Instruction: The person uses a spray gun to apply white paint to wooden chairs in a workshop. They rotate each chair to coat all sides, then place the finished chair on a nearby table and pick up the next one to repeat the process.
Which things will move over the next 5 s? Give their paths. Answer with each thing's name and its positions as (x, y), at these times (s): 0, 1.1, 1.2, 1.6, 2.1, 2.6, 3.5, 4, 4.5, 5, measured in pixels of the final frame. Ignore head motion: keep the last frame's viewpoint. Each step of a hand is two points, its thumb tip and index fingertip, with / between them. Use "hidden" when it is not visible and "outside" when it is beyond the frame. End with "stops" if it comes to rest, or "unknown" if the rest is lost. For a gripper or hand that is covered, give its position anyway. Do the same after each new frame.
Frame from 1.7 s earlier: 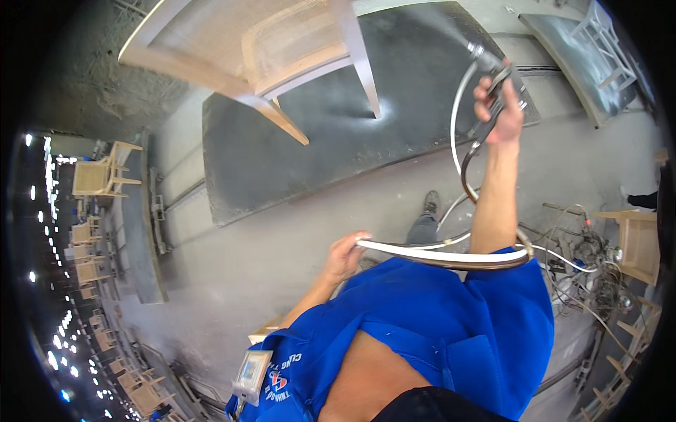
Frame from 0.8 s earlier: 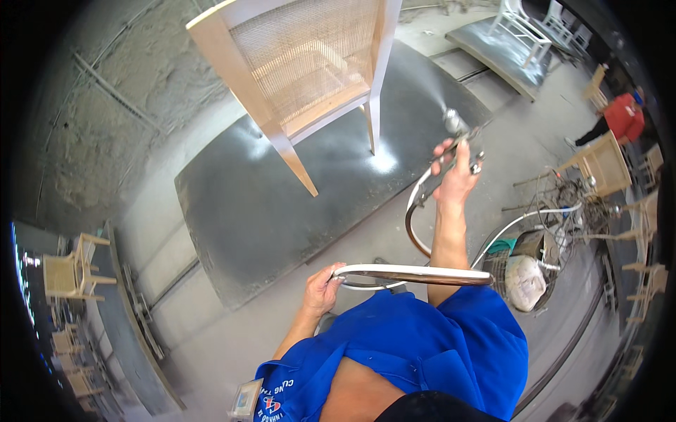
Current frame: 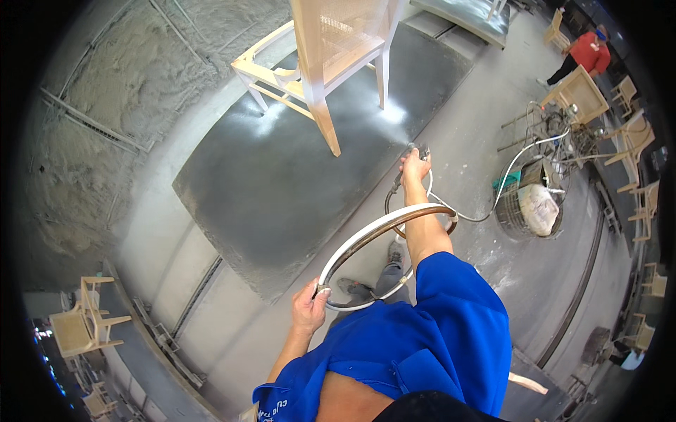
metal spray gun with hoses: (416, 154) (482, 115) (498, 104) (484, 80) (450, 49) (411, 129) (400, 131) (339, 138) (265, 68) (280, 98)
left hand: (327, 288)/(325, 277) (357, 260)/(357, 247) (363, 255)/(364, 242) (418, 213)/(418, 200) (439, 222)/(434, 213) (408, 249)/(398, 246) (302, 271)/(300, 260) (269, 274)/(270, 265) (232, 282)/(233, 274) (226, 278)/(229, 270)
right hand: (413, 150)/(423, 146) (489, 116)/(483, 111) (507, 111)/(499, 103) (487, 78)/(477, 73) (448, 43)/(442, 48) (407, 129)/(402, 129) (392, 141)/(395, 121) (345, 154)/(331, 130) (277, 77)/(245, 31) (270, 106)/(282, 83)

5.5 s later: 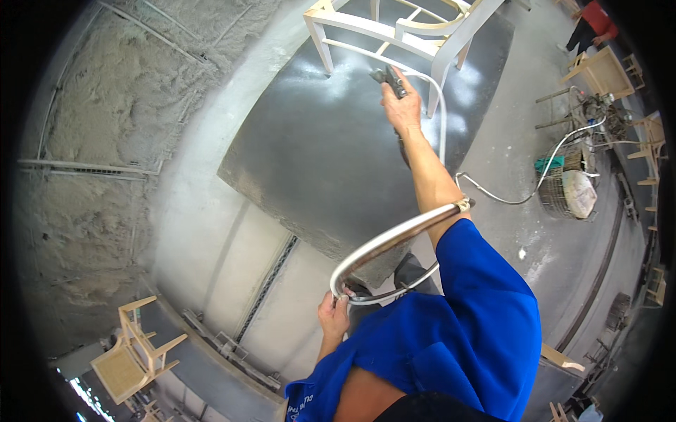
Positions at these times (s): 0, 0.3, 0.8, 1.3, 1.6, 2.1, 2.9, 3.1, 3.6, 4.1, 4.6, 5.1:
wooden chair with cane back: (401, 26) (401, 26) (401, 26) (401, 26) (401, 26) (401, 26) (401, 26) (426, 6) (449, 25) (343, 52) (361, 48) outside
metal spray gun with hoses: (392, 81) (364, 84) (345, 91) (500, 139) (551, 50) (541, 52) (501, 95) (524, 98) (542, 93) outside hidden hidden
left hand: (343, 296)/(346, 290) (352, 309)/(353, 304) (348, 309)/(345, 300) (391, 277)/(392, 269) (466, 246)/(470, 235) (508, 233)/(511, 220) (442, 131)/(440, 124) (331, 12)/(324, 14) (300, 34)/(288, 39) (298, 186)/(286, 203) (363, 210)/(361, 234) (457, 123)/(459, 134)
right hand: (383, 85)/(391, 68) (357, 85)/(365, 74) (341, 101)/(345, 79) (495, 144)/(500, 123) (549, 55)/(546, 36) (541, 54)/(534, 38) (510, 101)/(490, 86) (534, 109)/(516, 89) (547, 102)/(537, 86) outside unknown

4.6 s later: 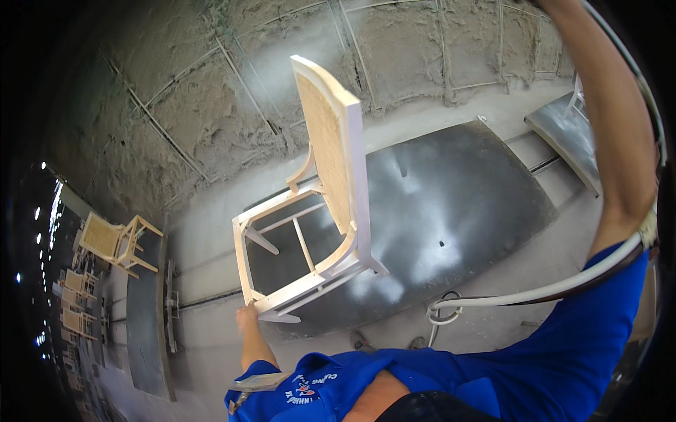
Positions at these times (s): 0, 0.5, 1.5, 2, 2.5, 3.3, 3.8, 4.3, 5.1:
wooden chair with cane back: (317, 216) (350, 181) (383, 147) (385, 151) (384, 149) (384, 157) (381, 156) (386, 158) (339, 129)
metal spray gun with hoses: hidden hidden (461, 27) (454, 102) (424, 15) (335, 49) (384, 142) (524, 215) (392, 196)
left hand: (252, 302)/(247, 310) (317, 302)/(324, 309) (337, 241)/(339, 235) (366, 261)/(366, 252) (371, 263)/(366, 252) (373, 261)/(368, 251) (368, 264)/(365, 252) (342, 200)/(344, 189) (326, 83)/(313, 70)

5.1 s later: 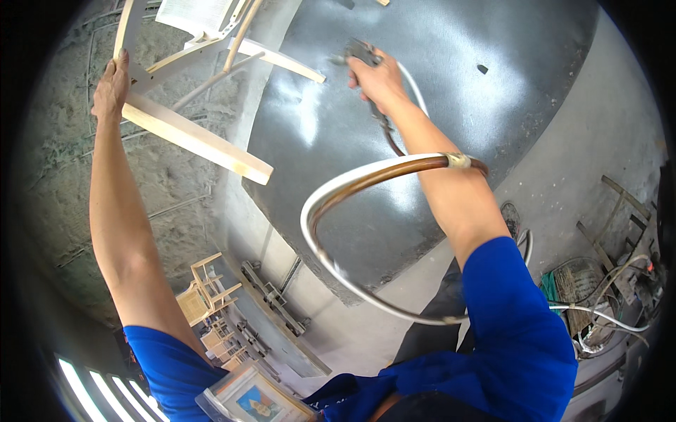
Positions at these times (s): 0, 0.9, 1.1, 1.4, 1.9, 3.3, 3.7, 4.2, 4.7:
wooden chair with cane back: (206, 53) (244, 21) (250, 17) (258, 9) outside (228, 22) (270, 3) outside outside
metal spray gun with hoses: (361, 58) (298, 13) outside (354, 113) (451, 50) (599, 91) hidden hidden hidden
left hand: (125, 52)/(113, 58) (143, 79)/(143, 77) (159, 84)/(156, 73) (173, 73)/(162, 62) (139, 35)/(133, 41) (140, 72)/(134, 72) (242, 78)/(214, 80) (500, 72)/(484, 32) unknown
right hand: (352, 62)/(356, 54) (288, 24)/outside (325, 6)/outside (356, 120)/(342, 73) (437, 48)/(452, 29) (598, 122)/(605, 81) unknown

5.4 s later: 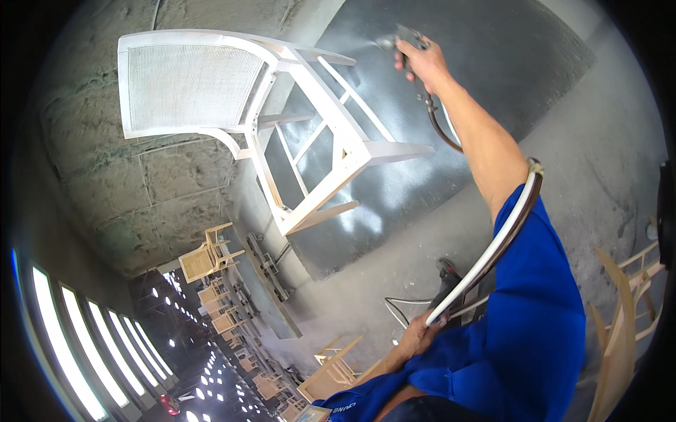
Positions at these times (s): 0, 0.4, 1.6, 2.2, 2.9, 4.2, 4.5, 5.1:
metal spray gun with hoses: (407, 44) (383, 42) (282, 269) (434, 338) (413, 238) (300, 286) (274, 298) (240, 236)
left hand: (442, 322)/(445, 318) (436, 320)/(440, 312) (446, 321)/(452, 319) (363, 319)/(365, 318) (340, 327)/(342, 324) (296, 297)/(295, 295) (293, 298)/(292, 296) (303, 298)/(301, 295)
right hand: (397, 45)/(397, 41) (375, 47)/(376, 46) (293, 288)/(273, 244) (424, 331)/(436, 321) (405, 241)/(411, 226) (305, 288)/(292, 278) (276, 295)/(266, 292) (244, 241)/(237, 225)

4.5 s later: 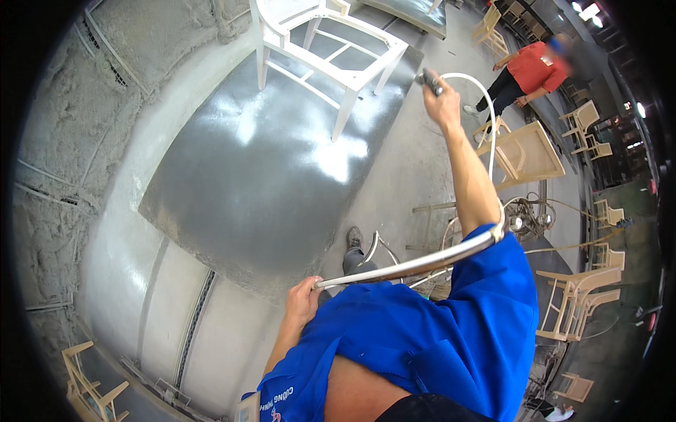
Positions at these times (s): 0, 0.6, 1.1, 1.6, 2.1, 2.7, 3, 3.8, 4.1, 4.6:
metal spray gun with hoses: (431, 81) (358, 55) (283, 71) (275, 1) outside hidden outside outside (347, 1) (349, 0)
left hand: (321, 287)/(320, 280) (359, 232)/(359, 222) (343, 237)/(338, 230) (330, 223)/(330, 212) (330, 225)/(327, 213) (347, 188)/(345, 178) (387, 160)/(381, 151) (424, 160)/(418, 151) (421, 168)/(414, 157) (425, 168)/(418, 159)
right hand: (425, 87)/(429, 70) (354, 66)/(345, 51) (288, 74)/(274, 69) (286, 3)/(259, 2) outside unknown

